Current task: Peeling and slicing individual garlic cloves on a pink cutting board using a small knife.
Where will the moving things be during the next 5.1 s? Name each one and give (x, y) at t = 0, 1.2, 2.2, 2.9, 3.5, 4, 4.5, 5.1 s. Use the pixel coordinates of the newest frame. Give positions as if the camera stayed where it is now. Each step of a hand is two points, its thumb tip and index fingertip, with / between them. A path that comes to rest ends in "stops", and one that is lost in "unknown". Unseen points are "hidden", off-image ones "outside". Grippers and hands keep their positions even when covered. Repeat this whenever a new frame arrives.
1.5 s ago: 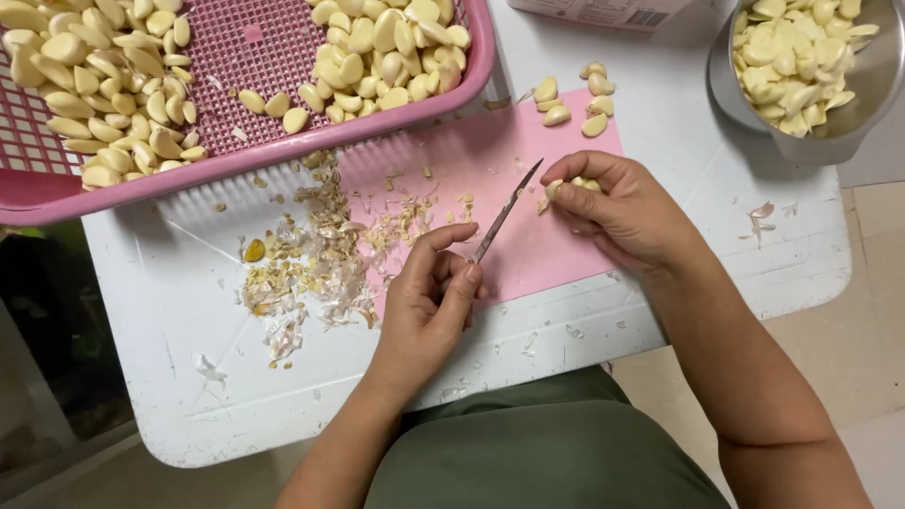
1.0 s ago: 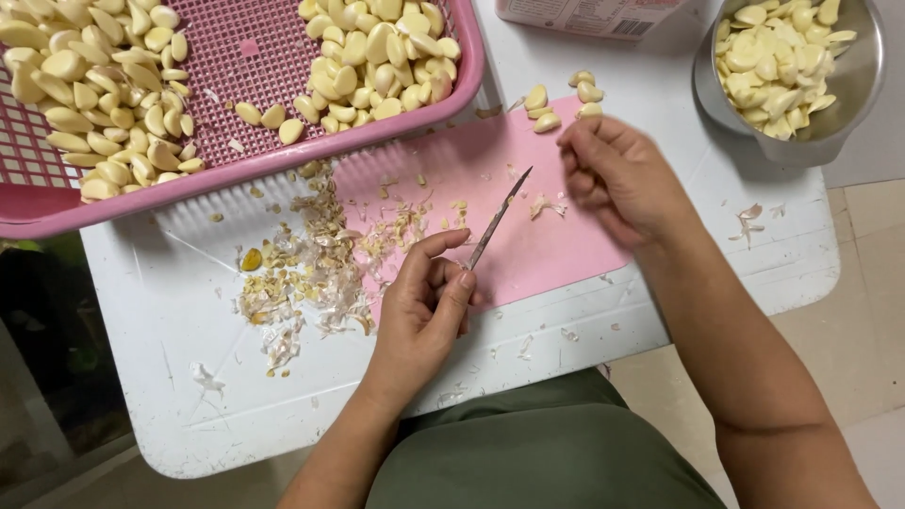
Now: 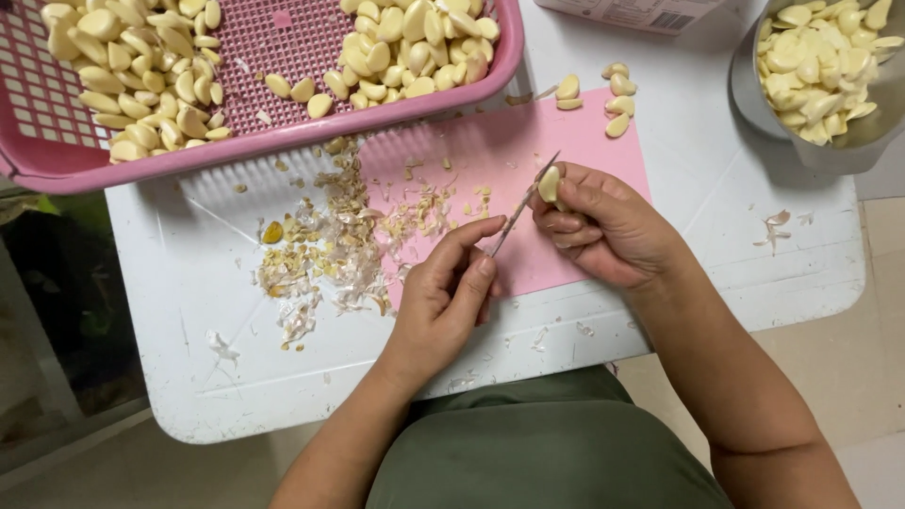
small knife with dark handle: (505, 235) (507, 253) (500, 246) (512, 254) (502, 243) (494, 243) (508, 254) (506, 251)
plump garlic clove: (549, 184) (528, 225) (531, 227) (532, 225) (529, 225) (531, 220) stops
left hand: (483, 261)/(500, 223) (501, 271)/(510, 225) (485, 265)/(500, 231) (498, 272)/(513, 234) (486, 265)/(505, 232) (479, 260)/(495, 226) (500, 269)/(510, 224) (497, 266)/(511, 223)
right hand: (556, 181)/(542, 186) (537, 234)/(525, 214) (536, 226)/(527, 210) (538, 221)/(525, 211) (534, 217)/(517, 200) (541, 213)/(527, 199) (537, 216)/(528, 196) (533, 219)/(527, 197)

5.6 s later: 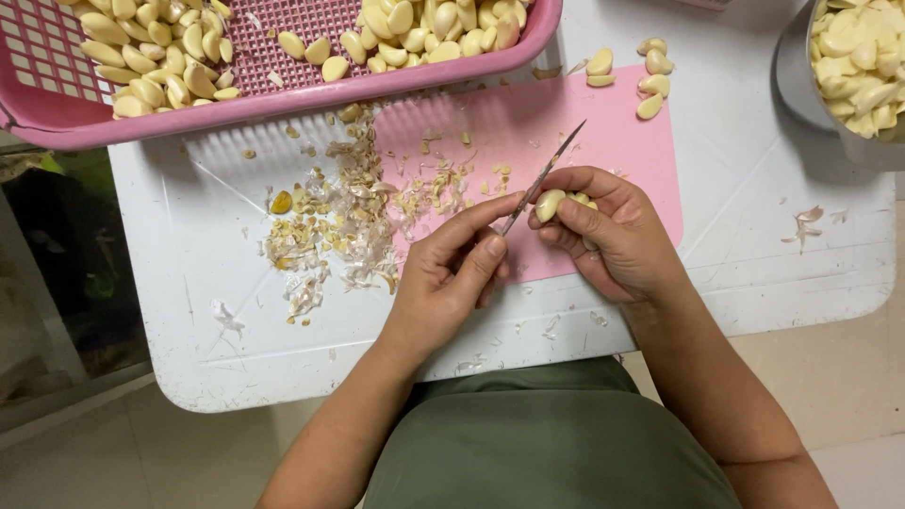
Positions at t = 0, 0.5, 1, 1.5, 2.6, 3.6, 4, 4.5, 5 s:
small knife with dark handle: (512, 219) (536, 238) (532, 233) (500, 216) (546, 233) (531, 225) (509, 201) (509, 209) (518, 224)
handful of peeled garlic cloves: (583, 204) (585, 204) (587, 202) (585, 200) (582, 214) (579, 218) (662, 134) (640, 69) (589, 172)
wide garlic clove: (600, 62) (600, 62) (600, 62) (600, 62) (600, 62) (600, 62) (600, 62) (601, 64) (544, 164)
left hand: (495, 238)/(514, 200) (526, 253)/(548, 207) (519, 249)/(547, 212) (486, 230)/(509, 184) (529, 251)/(556, 209) (522, 238)/(547, 199) (487, 231)/(507, 191) (498, 235)/(499, 194) (505, 245)/(511, 189)
right hand: (560, 202)/(545, 181) (560, 203)/(546, 177) (560, 207)/(544, 180) (565, 207)/(552, 182) (558, 197)/(542, 184) (554, 205)/(540, 183) (612, 119)/(607, 119) (598, 76)/(611, 57) (543, 175)/(533, 151)

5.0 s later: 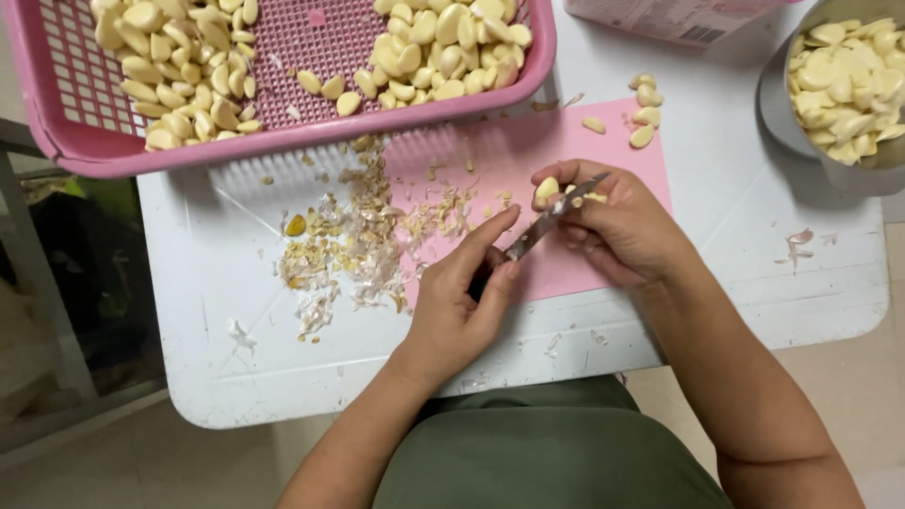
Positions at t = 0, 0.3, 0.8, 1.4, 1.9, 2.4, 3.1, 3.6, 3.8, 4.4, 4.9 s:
small knife with dark handle: (522, 245) (520, 248) (517, 244) (505, 227) (504, 227) (513, 235) (513, 244) (482, 222) (458, 216) (382, 225) (405, 215)
handful of peeled garlic cloves: (588, 197) (582, 213) (558, 231) (604, 273) (624, 199) (605, 162) (579, 219) (523, 226) (500, 203) (433, 93) hidden
wide garlic clove: (546, 189) (537, 211) hidden hidden hidden hidden hidden hidden hidden hidden hidden
slender garlic clove: (594, 124) (594, 124) (594, 124) (594, 124) (594, 124) (561, 161) (533, 219) (488, 214) hidden hidden hidden
left hand: (510, 264)/(515, 212) (515, 260)/(524, 208) (508, 262)/(515, 232) (494, 250)/(497, 219) (493, 252)/(488, 212) (502, 257)/(503, 218) (508, 258)/(520, 214) (470, 245)/(477, 208) (450, 238)/(455, 204) (380, 234)/(374, 203) (405, 237)/(396, 204)
right hand: (545, 199)/(535, 177) (538, 223)/(528, 203) (529, 239)/(520, 219) (564, 281)/(568, 256) (620, 178)/(612, 179) (565, 183)/(561, 156) (534, 230)/(534, 215) (501, 215)/(503, 210) (475, 211)/(479, 191) (398, 118)/(413, 97) (456, 83)/(426, 67)

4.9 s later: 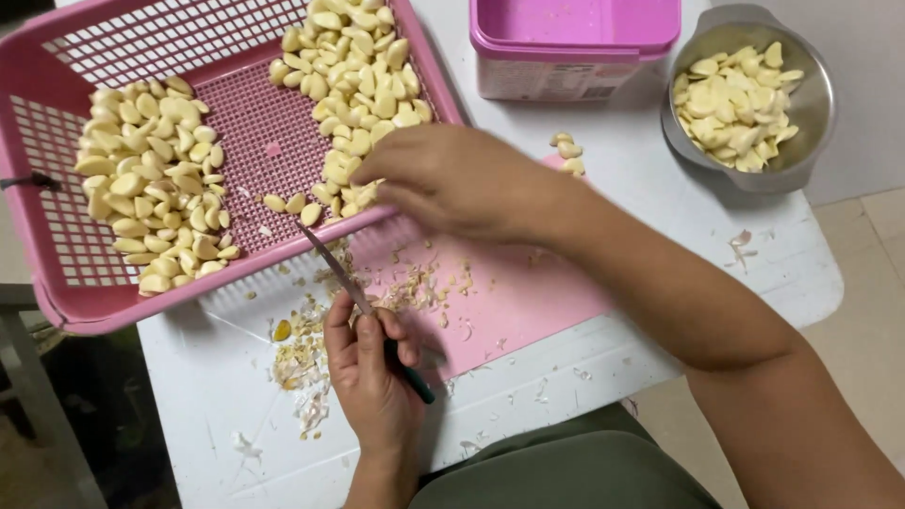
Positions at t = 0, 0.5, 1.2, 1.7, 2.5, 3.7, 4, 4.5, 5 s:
small knife with dark handle: (363, 303) (417, 301) (457, 307) (460, 317) (448, 311) (454, 309) (452, 310) (454, 309) (441, 306)
rounded garlic clove: (570, 150) (567, 153) (509, 230) (475, 280) hidden (479, 282) (476, 284) (473, 283) (480, 278)
left hand: (366, 322)/(354, 295) (423, 319)/(418, 281) (451, 328)/(441, 282) (458, 336)/(448, 287) (445, 326)/(449, 283) (447, 326)/(457, 283) (444, 325)/(455, 282) (444, 326)/(455, 283) (434, 323)/(441, 278)
right hand: (373, 194)/(350, 183) (565, 159)/(568, 152) (521, 227)/(504, 212) (474, 293)/(471, 261) (470, 298)/(482, 275) (470, 295)/(484, 273) (474, 290)/(475, 271) (477, 288)/(474, 262) (488, 283)/(475, 257)

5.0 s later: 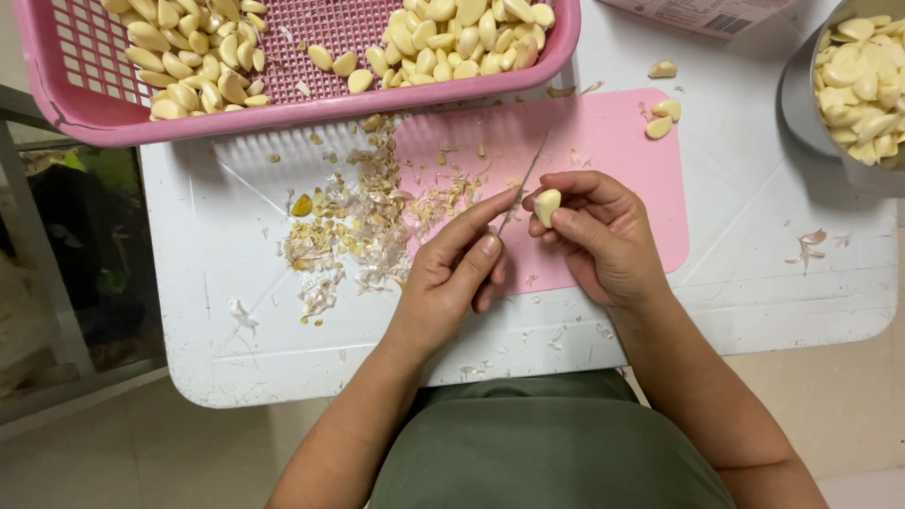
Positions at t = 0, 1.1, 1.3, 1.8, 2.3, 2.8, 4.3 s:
small knife with dark handle: (503, 223) (508, 229) (529, 238) (534, 233) (509, 218) (508, 218) (411, 206)
rounded garlic clove: (546, 206) (554, 193) (553, 197) (543, 206) (525, 238) hidden hidden
oval garlic clove: (658, 127) (658, 127) (658, 127) (658, 127) (658, 127) (663, 136) (469, 231)
left hand: (492, 239)/(512, 192) (497, 243)/(510, 186) (522, 258)/(533, 195) (521, 255)/(539, 205) (498, 237)/(507, 195) (500, 241)/(504, 200) (408, 227)/(392, 173)
right hand: (554, 214)/(547, 182) (563, 203)/(562, 175) (554, 206)/(556, 181) (544, 218)/(545, 193) (521, 246)/(523, 221) (663, 152)/(671, 130) (503, 235)/(488, 222)

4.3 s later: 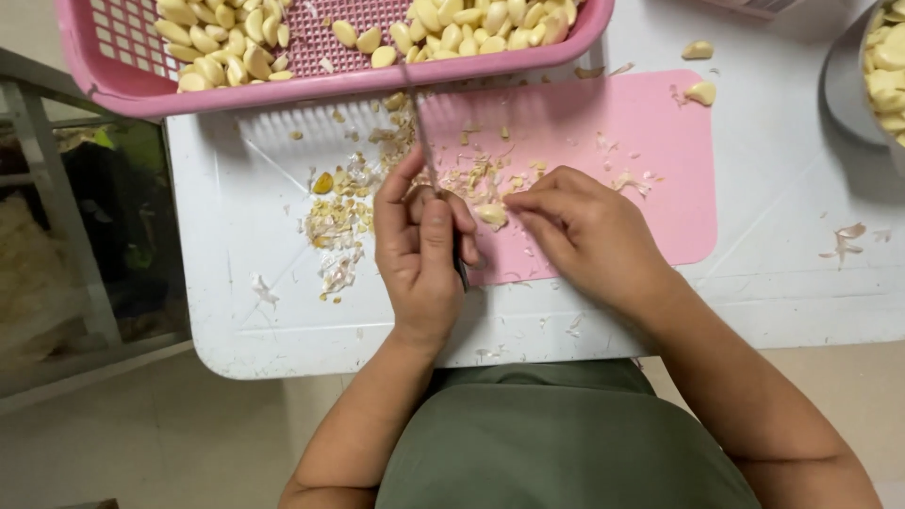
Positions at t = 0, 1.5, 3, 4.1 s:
small knife with dark handle: (434, 184) (545, 220) (544, 217) (511, 197)
oval garlic clove: (491, 213) (553, 189) (556, 196) (567, 202)
left hand: (430, 205)/(416, 150) (538, 238)/(545, 185) (533, 233)/(548, 201) (505, 216)/(510, 167)
right hand: (525, 218)/(511, 204) (559, 175)/(553, 186) (562, 204)/(546, 167) (580, 204)/(552, 157)

